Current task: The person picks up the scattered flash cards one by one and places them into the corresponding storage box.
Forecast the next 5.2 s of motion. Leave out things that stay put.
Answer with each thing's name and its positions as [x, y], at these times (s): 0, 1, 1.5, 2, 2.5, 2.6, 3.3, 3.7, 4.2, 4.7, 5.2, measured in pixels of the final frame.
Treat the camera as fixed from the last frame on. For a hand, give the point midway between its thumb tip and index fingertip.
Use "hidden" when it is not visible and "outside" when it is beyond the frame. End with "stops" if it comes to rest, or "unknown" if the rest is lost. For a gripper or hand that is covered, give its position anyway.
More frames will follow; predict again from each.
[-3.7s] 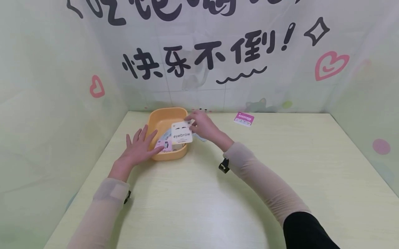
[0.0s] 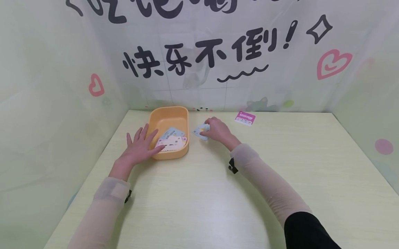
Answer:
light blue pear flash card: [202, 131] [202, 132] [203, 132] [206, 131] [207, 129] [207, 128] [201, 120] [195, 119] [187, 121] [180, 128] [178, 138]
right hand: [197, 129] [202, 136] [204, 134] [209, 127] [210, 122] [210, 121] [202, 114] [197, 114] [188, 115] [181, 121] [178, 126]

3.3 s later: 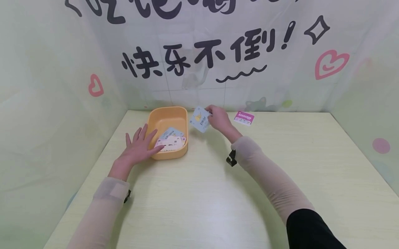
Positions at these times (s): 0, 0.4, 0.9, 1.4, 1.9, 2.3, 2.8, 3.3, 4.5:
light blue pear flash card: [201, 120] [195, 119] [187, 121] [180, 128] [178, 138] [176, 141] stops
right hand: [202, 114] [196, 113] [188, 115] [180, 121] [178, 126] [190, 123] [216, 119] [233, 114] [241, 125]

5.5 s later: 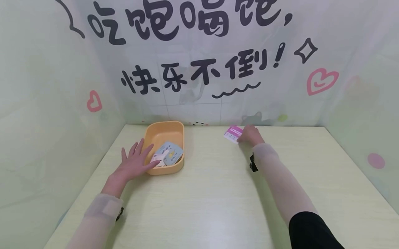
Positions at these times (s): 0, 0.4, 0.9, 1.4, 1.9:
magenta and white flash card: [234, 134] [230, 134] [214, 126] [187, 126] [169, 141]
right hand: [235, 135] [233, 131] [218, 123] [192, 121] [172, 134]

